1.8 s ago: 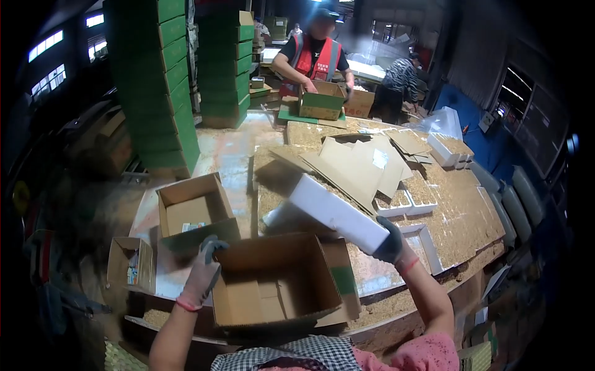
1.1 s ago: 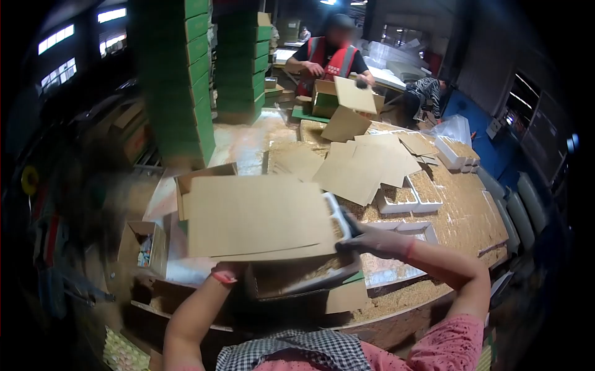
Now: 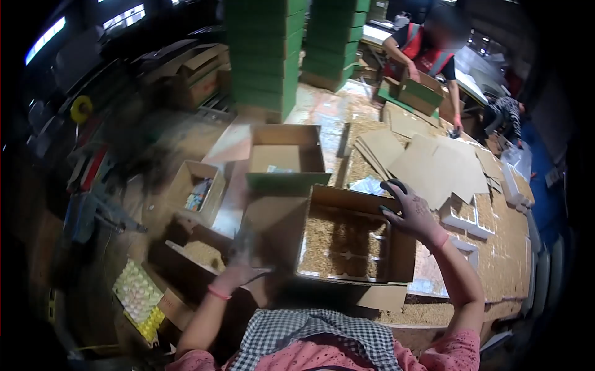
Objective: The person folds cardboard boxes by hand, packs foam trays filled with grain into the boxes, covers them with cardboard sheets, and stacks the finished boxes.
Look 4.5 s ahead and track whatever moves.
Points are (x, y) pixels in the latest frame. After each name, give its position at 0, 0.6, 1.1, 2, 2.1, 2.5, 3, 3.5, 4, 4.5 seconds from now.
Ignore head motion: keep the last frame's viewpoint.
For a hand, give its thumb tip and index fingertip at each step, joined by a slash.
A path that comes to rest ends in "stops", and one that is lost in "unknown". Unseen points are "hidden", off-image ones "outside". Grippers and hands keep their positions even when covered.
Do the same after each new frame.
green and brown cardboard box: (351, 241) (349, 247) (349, 247) (353, 244) (354, 240) (358, 242) (365, 242) (377, 239) (348, 238) (381, 130)
brown cardboard sheet: (274, 237) (272, 232) (372, 123) (403, 203) stops
brown cardboard sheet: (270, 246) (254, 256) (257, 264) (270, 302) (257, 270) (260, 267) (337, 225) (282, 139) stops
left hand: (268, 263)/(245, 227) (250, 259)/(224, 257) (265, 252)/(274, 251) (286, 287)/(289, 277) (282, 274)/(283, 270) (278, 263)/(274, 250) (357, 267)/(381, 253) (322, 238)/(326, 219) (326, 258)/(299, 219) (259, 182)/(252, 167)
right hand: (385, 211)/(386, 184) (268, 216)/(262, 198) (392, 138)/(398, 127) (402, 212)/(409, 185) (401, 219)/(409, 195) (384, 221)/(393, 192) (425, 189)/(424, 175) (410, 243)/(406, 217) (388, 245)/(390, 229) (413, 156)/(411, 152)

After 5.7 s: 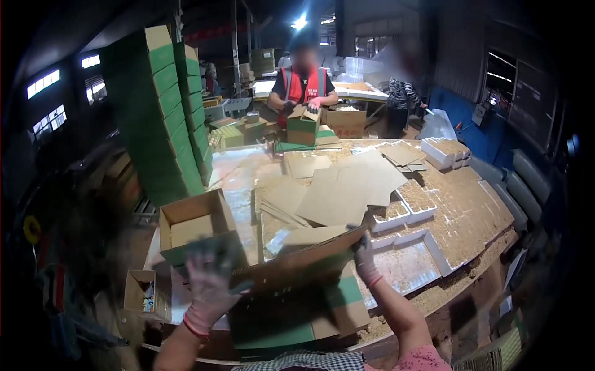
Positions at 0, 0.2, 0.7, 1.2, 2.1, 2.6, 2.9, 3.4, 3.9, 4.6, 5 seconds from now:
green and brown cardboard box: (293, 274) (290, 289) (311, 275) (310, 290) (293, 298) (301, 293) (299, 295) (298, 296) (289, 336) (287, 305) (287, 305)
white foam tray of grain: (389, 213) (389, 213) (389, 213) (389, 213) (391, 210) (396, 235) (402, 213) (425, 237) (331, 277) (285, 316) (285, 316)
small blue-white packet: hidden hidden hidden hidden hidden hidden hidden hidden hidden (290, 230) (276, 237)
left hand: (243, 281)/(220, 246) (246, 281)/(240, 260) (298, 289)/(303, 260) (336, 327)/(343, 297) (253, 279)/(245, 261) (263, 266)/(254, 255) (259, 271)/(250, 258) (254, 277)/(261, 262) (280, 266)/(289, 245) (266, 224)/(265, 214) (274, 239)/(256, 222)
right hand: (356, 236)/(356, 222) (334, 249)/(347, 221) (313, 292)/(307, 284) (322, 262)/(321, 244) (371, 223)/(374, 216) (388, 239)/(397, 234) (397, 208)/(391, 211) (451, 248)/(441, 249) (378, 276)/(377, 252) (326, 241)/(332, 209) (372, 195)/(377, 193)

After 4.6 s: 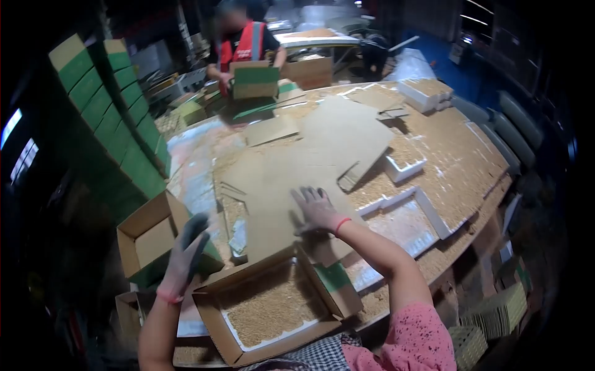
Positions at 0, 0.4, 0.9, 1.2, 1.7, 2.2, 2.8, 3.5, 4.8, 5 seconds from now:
green and brown cardboard box: (268, 306) (268, 306) (268, 306) (262, 322) (267, 303) (276, 283) (151, 223) (142, 225) stops
green and brown cardboard box: (337, 283) (337, 283) (337, 283) (337, 283) (337, 283) (337, 283) (337, 283) (273, 301) (261, 282) (283, 284)
brown cardboard sheet: (346, 139) (336, 142) (354, 127) (216, 231) (135, 229) stops
small blue-white packet: (239, 236) (241, 227) (228, 226) hidden hidden hidden hidden hidden hidden hidden
left hand: (205, 238)/(206, 221) (240, 230)/(217, 213) (229, 244)/(232, 234) (230, 334)/(233, 317) (209, 331)/(196, 310) (240, 318)/(209, 291) (145, 280)/(130, 268) (223, 296)/(200, 289) (189, 288)/(187, 274) (238, 308)/(221, 277)
right hand: (295, 228)/(296, 187) (346, 156)/(353, 153) (354, 159)/(361, 149) (282, 272)/(262, 263) (310, 284)/(295, 266) (316, 267)/(313, 258) (182, 205)/(182, 204) (315, 224)/(328, 217) (330, 319)/(327, 308) (291, 307)/(288, 302)

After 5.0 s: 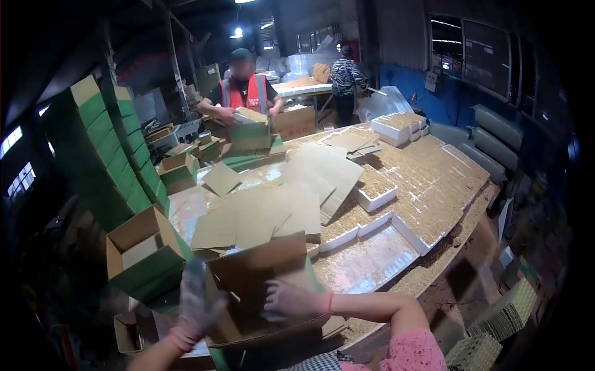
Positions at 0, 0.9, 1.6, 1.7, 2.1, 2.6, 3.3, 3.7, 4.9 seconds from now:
green and brown cardboard box: (263, 292) (235, 295) (268, 298) (268, 298) (257, 301) (238, 318) (245, 308) (249, 313) (249, 313)
white foam tray of grain: (428, 218) (428, 218) (419, 227) (416, 228) (398, 254) (307, 272) (250, 318) stops
brown cardboard sheet: hidden hidden hidden hidden hidden hidden (215, 225) (215, 219) (227, 214)
small blue-white packet: hidden hidden (233, 254) (233, 254) (233, 254) (233, 254) (233, 254) (229, 257) (274, 214)
left hand: (224, 305)/(211, 276) (198, 311)/(192, 284) (204, 300)/(200, 293) (204, 301)/(201, 294) (209, 303)/(199, 282) (219, 287)/(221, 268) (190, 303)/(188, 285) (225, 221)/(212, 215) (209, 219)/(205, 215)
right hand: (269, 308)/(267, 305) (286, 320)/(282, 304) (428, 231)/(443, 233) (426, 235)/(437, 236) (415, 268)/(416, 263) (361, 265)/(361, 242) (258, 294)/(261, 289) (236, 264)/(230, 250) (278, 214)/(276, 212)

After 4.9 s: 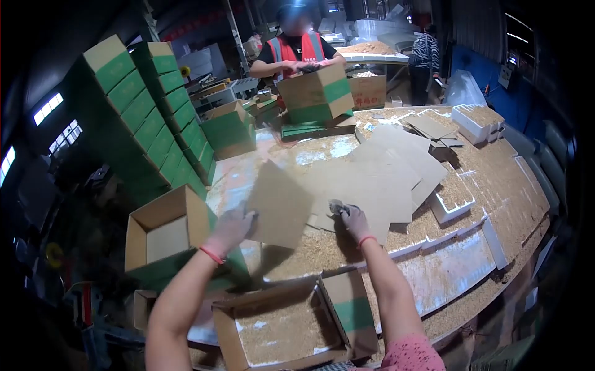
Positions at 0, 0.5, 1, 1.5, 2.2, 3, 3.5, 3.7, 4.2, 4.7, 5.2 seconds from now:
green and brown cardboard box: (281, 326) (281, 326) (281, 326) (279, 332) (280, 326) (170, 218) (151, 212) stops
green and brown cardboard box: (351, 313) (351, 313) (351, 313) (351, 313) (351, 313) (351, 313) (323, 313) (311, 298) (289, 312) (310, 286) (313, 311)
brown cardboard sheet: (279, 204) (280, 209) (349, 150) (264, 345) (142, 222) stops
brown cardboard sheet: hidden (268, 236) (285, 266) (285, 266) (285, 266) hidden hidden hidden hidden hidden hidden
small blue-white packet: (337, 208) (362, 179) (388, 177) (302, 352) hidden hidden hidden hidden hidden hidden hidden
left hand: (253, 213)/(249, 205) (232, 264)/(233, 234) (236, 317)/(222, 276) (220, 330)/(207, 302) (255, 343)/(226, 316) (149, 276)/(130, 258) (212, 306)/(204, 299) (222, 318)/(207, 306) (230, 336)/(227, 317) (307, 368)/(318, 349) (308, 356)/(306, 314)
right hand: (342, 210)/(340, 206) (372, 191)/(366, 168) (374, 224)/(375, 208) (295, 362)/(280, 355) (320, 317)/(329, 295) (212, 197)/(210, 206) (362, 273)/(365, 262) (361, 284)/(367, 259) (315, 333)/(314, 313) (310, 332)/(314, 322) (344, 310)/(349, 286)

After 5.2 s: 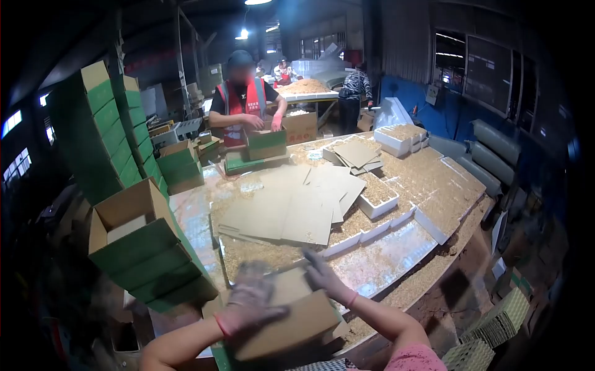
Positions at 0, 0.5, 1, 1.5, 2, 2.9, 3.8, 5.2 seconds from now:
green and brown cardboard box: (279, 315) (286, 283) (293, 254) (292, 253) (284, 281) (282, 306) (235, 311) (82, 222)
white foam tray of grain: (377, 196) (377, 196) (376, 194) (381, 207) (421, 222) (278, 319) hidden hidden
brown cardboard sheet: (307, 213) (307, 213) (307, 213) (307, 213) (307, 213) (307, 213) (259, 323) hidden
left hand: (287, 316)/(275, 278) (210, 296)/(209, 283) (229, 297)/(214, 285) (233, 290)/(218, 280) (225, 302)/(224, 293) (228, 308)/(230, 283) (208, 294)/(207, 279) (118, 266)/(94, 248)
right hand: (304, 276)/(302, 259) (251, 332)/(247, 320) (374, 207)/(379, 210) (389, 221)/(390, 228) (439, 227)/(447, 217) (306, 306)/(311, 300) (281, 337)/(267, 339) (168, 184)/(160, 189)

